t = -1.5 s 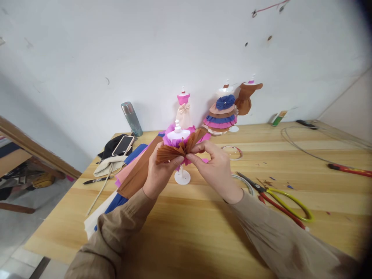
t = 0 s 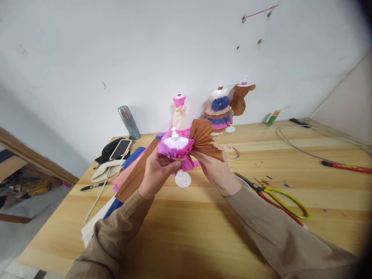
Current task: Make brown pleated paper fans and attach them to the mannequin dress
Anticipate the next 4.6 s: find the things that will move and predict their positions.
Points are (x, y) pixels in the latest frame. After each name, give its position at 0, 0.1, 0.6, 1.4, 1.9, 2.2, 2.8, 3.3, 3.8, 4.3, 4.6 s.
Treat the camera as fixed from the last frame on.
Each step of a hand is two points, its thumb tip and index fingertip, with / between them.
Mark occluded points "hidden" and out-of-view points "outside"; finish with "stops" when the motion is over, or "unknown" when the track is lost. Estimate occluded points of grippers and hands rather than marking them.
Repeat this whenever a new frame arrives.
brown pleated paper fan: (201, 142) (200, 142) (205, 136) (204, 135) (202, 130) (201, 129) (195, 127) (193, 125) (192, 124) stops
mini mannequin in magenta paper dress: (176, 150) (176, 151) (186, 153) (186, 154) (187, 154) (187, 153) (185, 150) (184, 149) stops
right hand: (190, 151)/(193, 147) (188, 152)/(192, 148) (192, 150)/(188, 138) (192, 148)/(189, 141) (192, 146)/(192, 143) (192, 146)/(192, 150) (194, 150)/(190, 152) (193, 151)/(190, 146) (193, 150)/(191, 143) (191, 152)/(188, 142) (194, 151)/(192, 141)

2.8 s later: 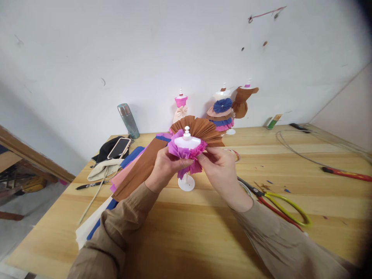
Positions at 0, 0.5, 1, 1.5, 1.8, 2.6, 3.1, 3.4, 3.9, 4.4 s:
brown pleated paper fan: (198, 129) (196, 127) (195, 125) (192, 124) (193, 126) (195, 127) (198, 129) (197, 128) (206, 135) (209, 144)
left hand: (197, 160)/(191, 150) (196, 159)/(190, 152) (195, 158)/(190, 151) (194, 157)/(189, 150) stops
right hand: (196, 152)/(191, 154) (195, 154)/(192, 148) (195, 152)/(194, 145) (193, 155)/(190, 144) (196, 153)/(194, 143) (205, 153)/(203, 152) (203, 148)/(200, 148) (194, 152)/(194, 149) (198, 147)/(198, 138) (197, 146)/(200, 145)

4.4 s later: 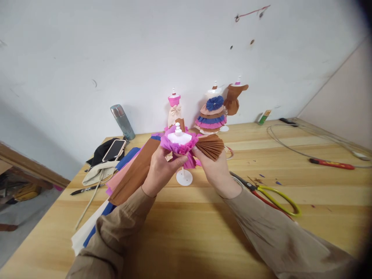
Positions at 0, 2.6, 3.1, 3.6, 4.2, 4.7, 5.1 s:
brown pleated paper fan: (201, 143) (216, 132) (215, 176) (184, 204) (189, 189) stops
white tape roll: (237, 181) (237, 181) (237, 181) (237, 181) (231, 190) (224, 204) (224, 219)
right hand: (190, 144)/(193, 144) (212, 132)/(215, 133) (214, 183)/(212, 177) (196, 213)/(184, 209) (233, 199)/(235, 200) (220, 203)/(226, 210) (216, 210)/(219, 215)

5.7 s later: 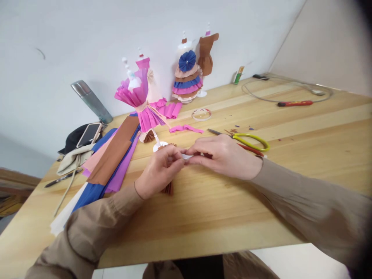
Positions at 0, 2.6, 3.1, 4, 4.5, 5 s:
white tape roll: (187, 156) (196, 131) (195, 130) (193, 131) (184, 129) (189, 128)
scissors with red and yellow handles: (244, 141) hidden hidden (208, 151) (219, 150) (224, 153)
left hand: (186, 160)/(181, 165) (186, 142)/(179, 150) (186, 142)/(180, 150) (187, 144)/(182, 151) (185, 143)/(178, 149) (188, 144)/(182, 151)

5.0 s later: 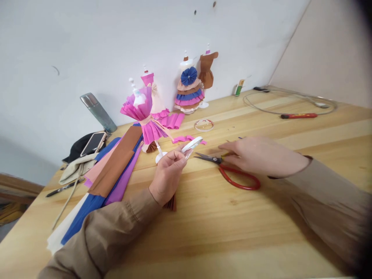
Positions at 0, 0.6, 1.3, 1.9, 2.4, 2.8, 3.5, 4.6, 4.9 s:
brown pleated paper fan: (171, 202) (171, 202) (171, 202) (171, 202) (171, 202) (171, 202) (171, 202) (171, 164) (174, 164)
white tape roll: (192, 145) (216, 146) (234, 145) (238, 143) stops
scissors with red and yellow handles: (228, 167) (241, 160) stops
small strip of tape: (188, 154) (197, 160) (194, 160) (201, 164) (200, 166) (198, 165) (203, 151) (194, 167) (193, 168)
left hand: (191, 158)/(185, 164) (198, 165)/(190, 171) (193, 164)/(188, 169) (197, 170)/(192, 174) (196, 170)/(192, 174) (197, 167)/(192, 172) (177, 157)/(171, 172) (177, 181)/(172, 182) (169, 174)/(170, 179)
right hand: (224, 155)/(217, 150) (228, 143)/(220, 145) (235, 146)/(230, 151) (203, 165)/(198, 162) (203, 165)/(199, 167) (204, 160)/(204, 167) (206, 151)/(212, 156) (197, 165)/(200, 169) (198, 165)/(200, 170)

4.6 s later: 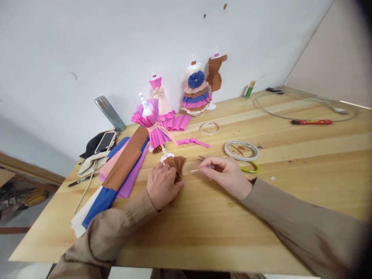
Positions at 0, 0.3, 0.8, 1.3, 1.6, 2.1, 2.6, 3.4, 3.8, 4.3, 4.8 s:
brown pleated paper fan: (175, 166) (177, 166) (179, 162) (191, 169) (191, 168) (195, 164) (197, 166) (185, 162) (187, 163) (192, 160) (195, 162)
small strip of tape: (195, 170) (195, 171) (198, 165) (197, 167) (197, 167) (199, 169) (198, 167) (195, 164) (200, 171) (205, 164) (205, 170)
left hand: (180, 181)/(175, 182) (173, 175)/(174, 180) (180, 162)/(178, 165) (193, 171)/(186, 174) (194, 171)/(187, 175) (192, 173)/(192, 177) (192, 173)/(193, 176) (184, 162)/(180, 167) (188, 164)/(183, 168) (189, 169)/(188, 172) (189, 172)/(192, 172)
right hand: (198, 169)/(201, 172) (199, 169)/(201, 173) (204, 165)/(204, 171) (202, 166)/(203, 175) (201, 166)/(203, 174) (195, 167)/(201, 171) (197, 169)/(201, 173) (198, 165)/(202, 170) (203, 169)/(208, 176) (206, 163)/(211, 167) (207, 168)/(208, 171)

